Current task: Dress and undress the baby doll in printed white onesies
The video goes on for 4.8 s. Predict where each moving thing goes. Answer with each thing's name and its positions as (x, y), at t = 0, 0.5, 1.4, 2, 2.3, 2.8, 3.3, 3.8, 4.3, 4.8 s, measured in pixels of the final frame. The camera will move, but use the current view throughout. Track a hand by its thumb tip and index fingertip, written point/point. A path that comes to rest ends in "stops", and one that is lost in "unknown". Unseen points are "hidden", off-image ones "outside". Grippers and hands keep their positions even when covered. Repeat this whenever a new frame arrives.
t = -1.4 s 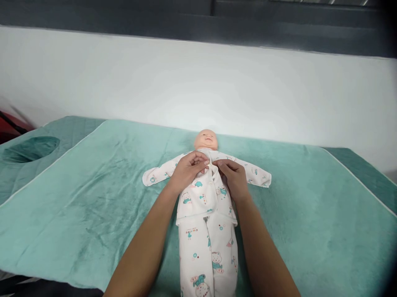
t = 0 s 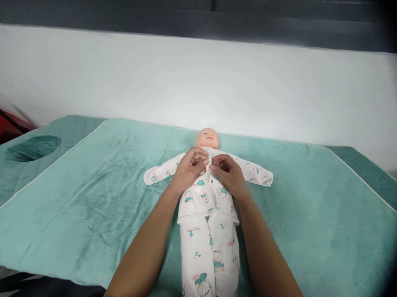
left hand: (210, 161)/(207, 157) (211, 160)/(209, 157) (208, 172)/(209, 170) (210, 184)/(206, 184) (211, 183)/(207, 182) (215, 182)/(211, 181) (216, 180)/(212, 181) (215, 183)/(214, 178) (208, 189)/(212, 178) (207, 184)/(209, 178)
right hand: (212, 167)/(213, 161) (214, 164)/(214, 161) (206, 183)/(221, 190) (216, 179)/(223, 186) (224, 185)/(225, 185) (218, 182)/(219, 186) (219, 177)/(220, 187) (211, 190)/(216, 183) (211, 190)/(217, 181) (212, 185)/(218, 182)

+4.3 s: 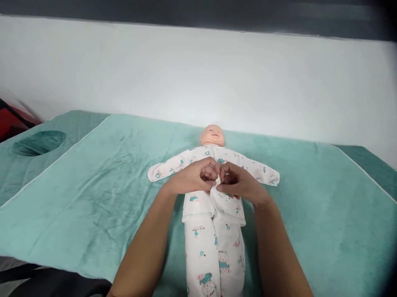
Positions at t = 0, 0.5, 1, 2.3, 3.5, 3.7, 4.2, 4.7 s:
left hand: (214, 188)/(218, 176) (213, 182)/(215, 176) (216, 182)/(216, 175) (204, 156)/(204, 158) (160, 174)/(158, 164) (156, 169)/(155, 159) (146, 169)/(146, 163) (149, 170)/(144, 161)
right hand: (217, 188)/(223, 180) (218, 184)/(224, 180) (220, 182)/(225, 180) (237, 199)/(246, 204) (274, 171)/(275, 172) (274, 168)/(272, 165) (278, 162)/(276, 161) (251, 204)/(249, 191)

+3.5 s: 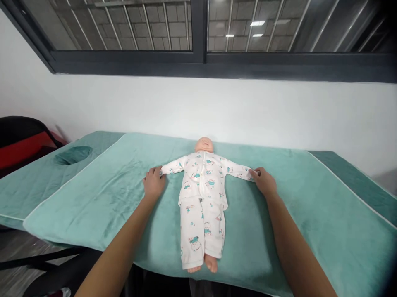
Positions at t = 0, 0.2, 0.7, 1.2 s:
left hand: (164, 175)/(163, 168) (161, 171)/(161, 164) (154, 171)/(154, 167) (156, 171)/(153, 165)
right hand: (253, 171)/(256, 172) (254, 168)/(253, 167) (257, 164)/(257, 164) (228, 190)/(229, 183)

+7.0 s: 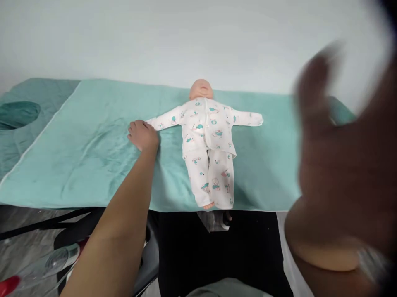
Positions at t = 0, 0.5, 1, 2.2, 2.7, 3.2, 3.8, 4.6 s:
crumpled cream baby onesie: hidden hidden hidden (78, 295) outside outside hidden (279, 147)
left hand: (146, 124)/(144, 125) (145, 125)/(146, 125) (145, 125)/(145, 125) (191, 171)/(189, 155) unknown

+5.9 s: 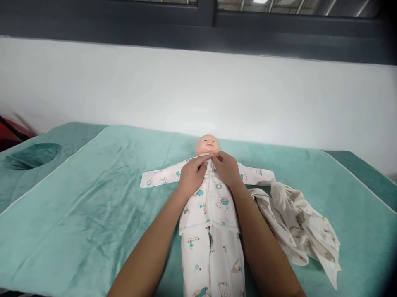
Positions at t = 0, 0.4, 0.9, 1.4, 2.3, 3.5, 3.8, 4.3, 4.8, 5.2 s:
left hand: (205, 163)/(213, 156) (205, 168)/(216, 169) (205, 169)/(215, 172) (205, 170)/(215, 173) (203, 183)/(212, 189) (212, 191)/(208, 192) (213, 190)/(212, 191) (213, 190)/(212, 192) (213, 195)/(211, 194) (213, 195)/(213, 195)
right hand: (215, 156)/(217, 164) (224, 164)/(224, 170) (214, 179)/(217, 182) (217, 175)/(217, 178) (210, 202)/(221, 198) (215, 199)/(222, 202) (215, 192)/(218, 196) stops

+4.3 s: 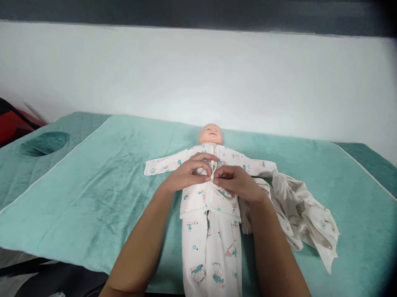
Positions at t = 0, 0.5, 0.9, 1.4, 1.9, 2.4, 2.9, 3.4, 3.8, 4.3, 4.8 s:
white printed baby shirt: (210, 181) (210, 182) (210, 181) (209, 181) (210, 181) (210, 181) (202, 174) (200, 162) (202, 163) (210, 164) (207, 161)
left hand: (212, 178)/(211, 180) (212, 183)/(209, 182) (211, 183)/(212, 182) (211, 184)/(210, 182) (215, 182)/(211, 179) (214, 173)/(215, 170) (191, 156)/(193, 150) (164, 155)/(172, 147) (192, 153)/(199, 147) (183, 156)/(188, 150) (184, 157)/(188, 150)
right hand: (214, 180)/(217, 184) (213, 180)/(217, 185) (212, 181)/(216, 185) (213, 179)/(215, 184) (213, 179)/(215, 183) (220, 176)/(224, 180) (239, 161)/(245, 157) (255, 183)/(256, 173) (209, 175)/(219, 175) (282, 184)/(281, 178) (242, 166)/(233, 157)

